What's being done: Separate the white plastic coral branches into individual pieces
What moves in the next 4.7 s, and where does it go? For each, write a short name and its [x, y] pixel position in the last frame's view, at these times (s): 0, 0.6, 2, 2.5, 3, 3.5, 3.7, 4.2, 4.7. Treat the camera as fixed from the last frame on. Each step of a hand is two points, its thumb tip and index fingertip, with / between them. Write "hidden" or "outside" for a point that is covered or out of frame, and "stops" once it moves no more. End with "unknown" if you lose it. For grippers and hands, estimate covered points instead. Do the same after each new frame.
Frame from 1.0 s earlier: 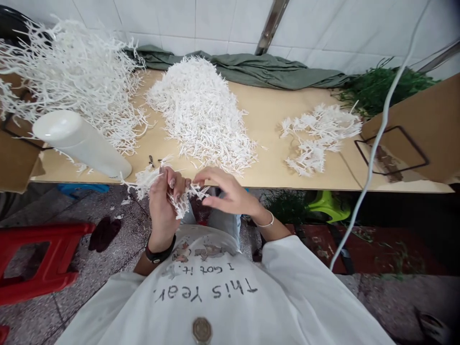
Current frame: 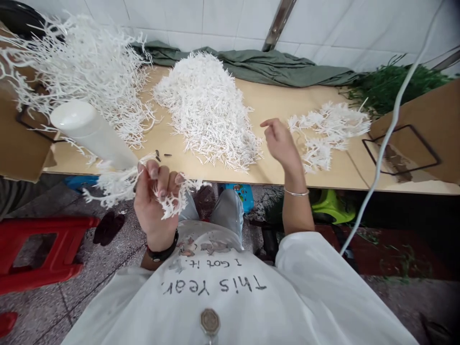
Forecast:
white plastic coral branch: [147, 189] [179, 177] [154, 196] [174, 183] [178, 196] [133, 206] [175, 187] [180, 189] [169, 186]
left hand: [139, 161]/[150, 180] [177, 154]/[178, 172] [136, 170]/[154, 205] [152, 158]/[160, 184] [173, 171]/[169, 209] [100, 189]/[141, 223] [145, 165]/[162, 201] [171, 159]/[177, 191] [146, 166]/[155, 195]
right hand: [273, 124]/[268, 126] [220, 167]/[228, 186] [272, 118]/[275, 134] [221, 173]/[206, 163] [225, 181]/[245, 198] [355, 92]/[343, 91] [248, 128]/[254, 114] [216, 195]/[238, 201] [274, 195]/[306, 211]

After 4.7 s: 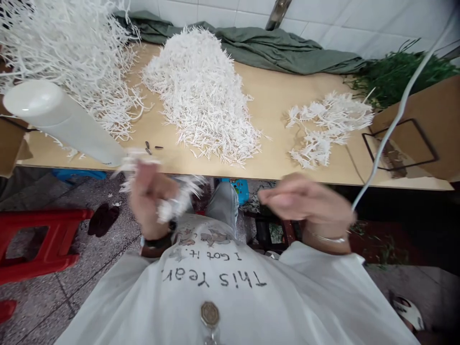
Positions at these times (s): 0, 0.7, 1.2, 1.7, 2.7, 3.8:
white plastic coral branch: [157, 187] [153, 174] [161, 191] [80, 216] [153, 174] [127, 201]
left hand: [131, 164]/[141, 198] [125, 144]/[139, 178] [146, 157]/[149, 194] [29, 193]/[83, 225] [121, 144]/[145, 175] [71, 204]/[131, 208]
right hand: [272, 200]/[306, 217] [202, 174]/[193, 177] [209, 179]/[218, 198] unknown

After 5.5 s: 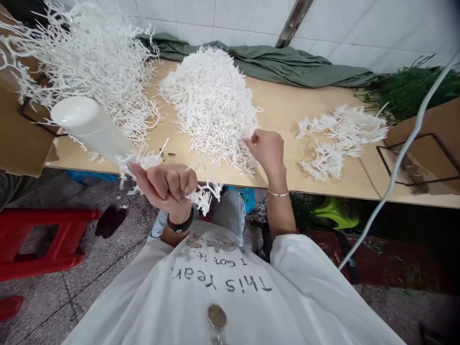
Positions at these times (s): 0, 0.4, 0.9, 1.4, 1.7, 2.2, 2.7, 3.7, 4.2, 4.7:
white plastic coral branch: [165, 182] [167, 179] [170, 182] [139, 188] [155, 184] [176, 198] [140, 201] [165, 194] [157, 186] [182, 174]
left hand: [108, 171]/[160, 191] [118, 170]/[167, 183] [126, 167]/[172, 192] [78, 192]/[132, 208] [111, 172]/[157, 195] [113, 182]/[164, 217] [51, 214]/[123, 227] [120, 173]/[150, 213] [150, 161]/[178, 195] [200, 149]/[201, 175]
right hand: [245, 133]/[251, 138] [263, 114]/[255, 135] [212, 184]/[224, 200] [285, 124]/[277, 122] [211, 199]/[207, 207] [261, 210]/[274, 216] [267, 134]/[275, 130] [250, 195]/[261, 213] unknown

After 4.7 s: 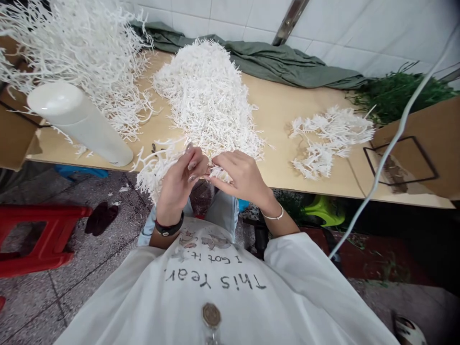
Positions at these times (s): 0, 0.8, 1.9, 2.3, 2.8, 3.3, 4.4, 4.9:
white plastic coral branch: [172, 171] [140, 192] [125, 205] [91, 209] [128, 192] [144, 188] [76, 214] [173, 187]
left hand: [192, 144]/[191, 171] [150, 169]/[141, 198] unknown
right hand: [206, 179]/[213, 171] [272, 153]/[276, 176] [198, 178]/[211, 190] [301, 114]/[291, 116] [213, 160]/[209, 154] [191, 188]/[194, 181] outside/[395, 133] [220, 143]/[213, 143]

